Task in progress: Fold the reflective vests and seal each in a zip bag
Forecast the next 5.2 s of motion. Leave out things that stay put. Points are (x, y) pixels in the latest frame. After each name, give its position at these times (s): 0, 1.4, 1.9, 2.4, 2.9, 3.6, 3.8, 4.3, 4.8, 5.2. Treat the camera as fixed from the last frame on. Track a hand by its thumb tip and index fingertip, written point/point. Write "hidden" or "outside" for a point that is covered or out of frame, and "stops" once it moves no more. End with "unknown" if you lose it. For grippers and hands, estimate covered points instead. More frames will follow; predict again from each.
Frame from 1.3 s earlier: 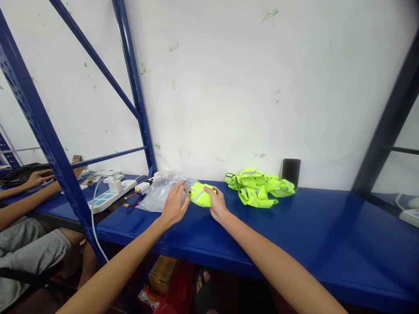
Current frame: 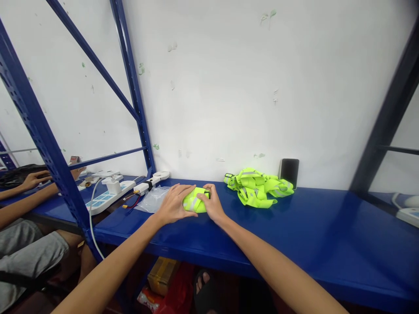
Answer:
neon yellow reflective vest: (196, 201) (176, 224) stops
clear zip bag: (177, 203) (177, 222) stops
left hand: (197, 215)/(197, 186) (203, 219)/(206, 192) (192, 195)/(193, 202) (195, 197)/(192, 202) (194, 195)/(192, 198) stops
right hand: (199, 194)/(204, 188) (194, 205)/(190, 204) (194, 203)/(187, 206) (195, 208)/(194, 201) (196, 207)/(196, 198) (196, 210)/(198, 206) (196, 209)/(198, 211) stops

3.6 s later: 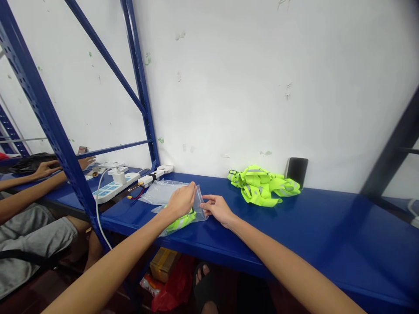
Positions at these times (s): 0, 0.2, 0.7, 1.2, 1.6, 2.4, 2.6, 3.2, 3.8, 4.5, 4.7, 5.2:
left hand: (196, 189)/(194, 193) (194, 190)/(193, 193) (196, 188)/(194, 192) (197, 188)/(194, 192) (197, 188)/(194, 191) (200, 192)/(199, 196) (200, 191)/(199, 197) (199, 190)/(198, 198) (200, 192)/(201, 196) (194, 187)/(192, 191) (195, 186)/(194, 190) (192, 181)/(190, 187)
right hand: (199, 205)/(201, 201) (198, 205)/(201, 207) (199, 203)/(198, 207) (199, 204)/(198, 207) (199, 204)/(199, 207) (200, 199)/(198, 201) (200, 199)/(197, 201) (199, 200)/(198, 199) (201, 198)/(199, 200) (199, 204)/(200, 207) (201, 202)/(201, 206) (204, 197)/(201, 202)

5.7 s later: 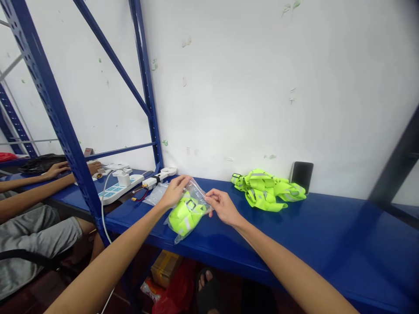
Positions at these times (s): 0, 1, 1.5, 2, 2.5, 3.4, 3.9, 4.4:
neon yellow reflective vest: (187, 215) (186, 176) stops
clear zip bag: (188, 210) (187, 177) stops
neon yellow reflective vest: (261, 181) (260, 187) (255, 149) (243, 148) (217, 218) (216, 214) (232, 201) (207, 225)
left hand: (189, 178)/(193, 181) (182, 203)/(184, 198) (181, 201)/(183, 196) (210, 215)/(214, 206) (216, 212)/(219, 218) (219, 238)/(230, 226) (224, 193)/(224, 174) (196, 150)/(201, 155)
right hand: (205, 198)/(206, 200) (247, 185)/(248, 166) (262, 114)/(259, 108) (262, 59)/(250, 45) (217, 163)/(221, 142) (234, 232)/(232, 235) (241, 150)/(232, 152) (212, 155)/(210, 150)

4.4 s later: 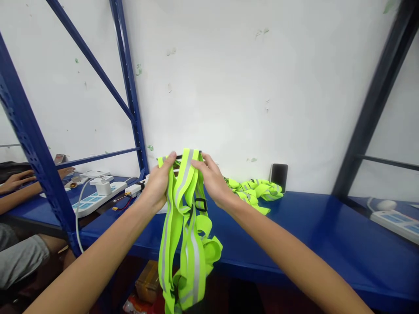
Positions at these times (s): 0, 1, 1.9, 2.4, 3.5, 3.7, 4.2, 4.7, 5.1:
neon yellow reflective vest: (185, 227) (190, 243) (185, 243) (191, 246) (192, 252) (191, 254) (195, 250) (200, 251) (200, 248)
left hand: (179, 156)/(184, 161) (196, 194)/(197, 192) (195, 200)/(196, 191) (192, 204)/(193, 193) (190, 193)/(203, 202) (189, 195)/(196, 198) (198, 203)/(192, 190) (199, 201)/(201, 195) (203, 210)/(207, 206)
right hand: (194, 161)/(193, 156) (202, 199)/(201, 195) (207, 194)/(207, 193) (201, 206)/(201, 200) (205, 212)/(196, 199) (206, 207)/(197, 198) (206, 204)/(206, 199) (207, 204)/(208, 195) (206, 202)/(209, 192)

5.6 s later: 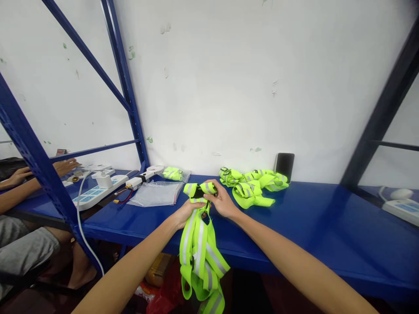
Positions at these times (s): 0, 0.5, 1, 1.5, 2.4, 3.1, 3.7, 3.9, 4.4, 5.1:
neon yellow reflective vest: (200, 240) (195, 239) (198, 237) (196, 232) (202, 233) (198, 229) (205, 201) (203, 200) (197, 204) (201, 198)
left hand: (208, 204)/(209, 201) (195, 192)/(203, 193) (203, 197)/(203, 188) (203, 195)/(198, 185) (202, 200)/(199, 185) (198, 199)/(196, 193) (204, 196)/(202, 186) (204, 200)/(205, 192) (196, 192)/(202, 193) (199, 198)/(193, 183)
right hand: (207, 195)/(204, 183) (209, 203)/(199, 198) (207, 200)/(203, 192) (213, 190)/(207, 187) (213, 186)/(212, 187) (209, 197)/(205, 194) (212, 196)/(210, 180) (213, 195)/(207, 181) (216, 201)/(199, 192) (203, 201)/(201, 184)

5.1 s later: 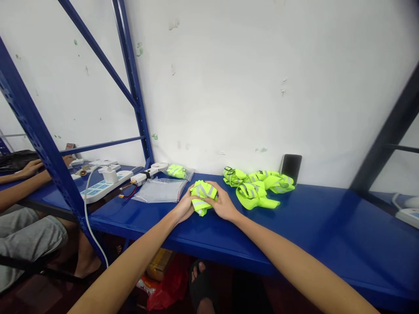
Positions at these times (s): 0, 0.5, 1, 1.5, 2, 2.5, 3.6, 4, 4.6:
neon yellow reflective vest: (204, 196) (203, 194) (205, 194) (212, 191) (207, 194) (205, 194) (211, 189) (213, 190) (209, 192)
clear zip bag: (160, 190) (160, 190) (160, 190) (160, 190) (160, 190) (160, 190) (175, 199) (176, 202) (176, 207)
left hand: (202, 197)/(196, 182) (199, 193)/(203, 188) (206, 199)/(203, 186) (210, 199)/(205, 186) (208, 198)/(203, 187) (207, 200)/(203, 185) (196, 221)/(201, 197) (201, 214)/(200, 207) (198, 206)/(199, 213)
right hand: (206, 199)/(204, 183) (215, 200)/(201, 184) (210, 206)/(203, 186) (213, 189)/(214, 183) (208, 190)/(206, 183) (206, 183)/(205, 185) (214, 179)/(214, 179) (215, 180)/(215, 180) (212, 180)/(210, 185)

